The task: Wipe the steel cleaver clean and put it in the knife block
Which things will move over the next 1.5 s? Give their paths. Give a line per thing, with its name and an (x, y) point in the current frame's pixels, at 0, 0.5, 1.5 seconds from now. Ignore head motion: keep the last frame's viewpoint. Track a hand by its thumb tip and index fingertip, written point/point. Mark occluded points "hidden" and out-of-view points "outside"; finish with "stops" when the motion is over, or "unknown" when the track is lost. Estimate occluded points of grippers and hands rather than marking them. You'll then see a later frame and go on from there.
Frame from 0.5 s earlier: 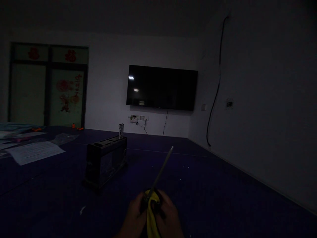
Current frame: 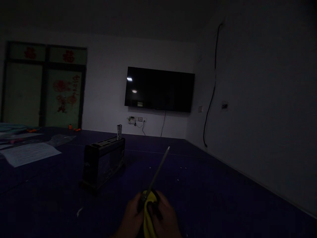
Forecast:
left hand: (149, 204)/(149, 195) (148, 205)/(148, 200) (144, 202)/(144, 202)

